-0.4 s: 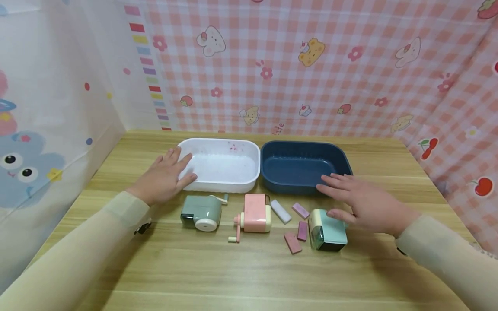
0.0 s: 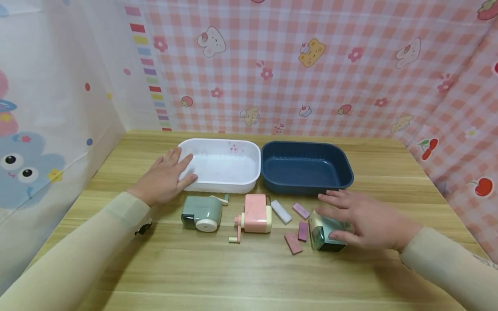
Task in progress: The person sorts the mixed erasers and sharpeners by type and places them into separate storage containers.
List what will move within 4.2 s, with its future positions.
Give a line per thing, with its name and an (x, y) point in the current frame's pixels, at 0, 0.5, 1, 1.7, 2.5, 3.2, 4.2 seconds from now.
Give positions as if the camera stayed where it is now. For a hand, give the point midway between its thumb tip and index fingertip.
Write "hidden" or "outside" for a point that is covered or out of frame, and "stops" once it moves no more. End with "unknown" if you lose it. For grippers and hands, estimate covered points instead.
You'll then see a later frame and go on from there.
mint and cream pencil sharpener: (328, 231) (328, 231) (328, 230) (330, 229) (327, 213) (312, 194) (275, 166)
right hand: (317, 221) (318, 230) (317, 230) (318, 228) (317, 216) (304, 199) (267, 174)

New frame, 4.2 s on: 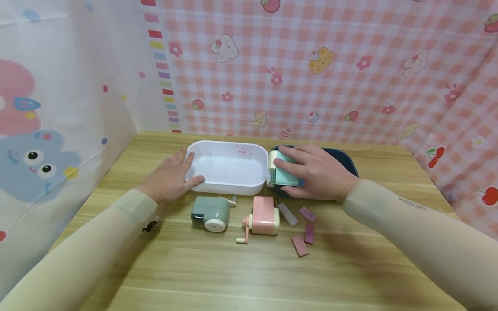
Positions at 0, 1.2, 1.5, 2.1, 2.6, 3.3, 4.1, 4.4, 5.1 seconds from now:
mint and cream pencil sharpener: (284, 168) (233, 158) (222, 158) (205, 164) (204, 167) stops
right hand: (276, 176) (226, 164) (216, 163) (200, 168) (202, 172) (202, 171) (217, 166) (226, 167) (244, 177)

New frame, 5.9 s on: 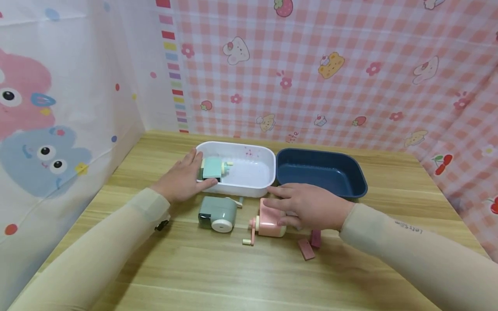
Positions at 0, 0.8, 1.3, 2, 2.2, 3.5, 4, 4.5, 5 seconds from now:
pink pencil sharpener: (270, 218) (271, 217) (271, 217) (271, 218) (271, 218) (270, 214) (269, 213) (268, 211) (266, 199)
right hand: (268, 211) (269, 221) (268, 221) (268, 221) (268, 222) (267, 221) (267, 220) (267, 219) (265, 210)

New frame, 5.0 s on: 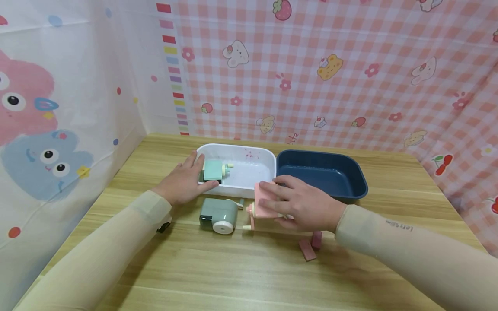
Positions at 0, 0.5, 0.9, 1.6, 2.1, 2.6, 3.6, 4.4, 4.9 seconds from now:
pink pencil sharpener: (267, 200) (264, 183) (258, 170) (247, 160) (240, 166) (237, 171) (236, 173) (236, 174) (231, 173)
right hand: (265, 211) (262, 195) (256, 180) (245, 168) (237, 174) (234, 176) (236, 177) (242, 177) (237, 175)

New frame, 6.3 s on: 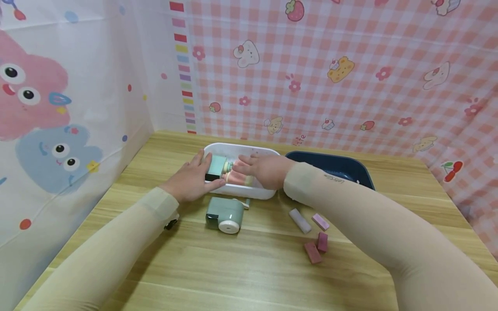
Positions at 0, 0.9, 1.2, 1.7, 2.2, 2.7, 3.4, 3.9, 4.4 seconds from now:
right hand: (244, 170) (240, 175) (233, 183) (222, 209) (222, 218) (227, 221) (228, 224) (226, 226) (224, 230)

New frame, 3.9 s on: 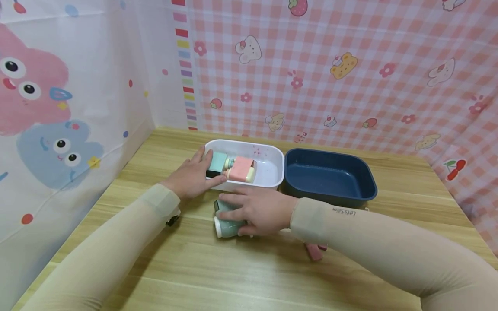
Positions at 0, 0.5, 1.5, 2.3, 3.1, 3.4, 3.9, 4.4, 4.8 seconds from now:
gray-green pencil sharpener: (230, 218) (228, 220) (228, 216) (242, 181) (265, 166) (264, 167) stops
right hand: (227, 223) (225, 227) (229, 225) (240, 193) (261, 171) (260, 170) stops

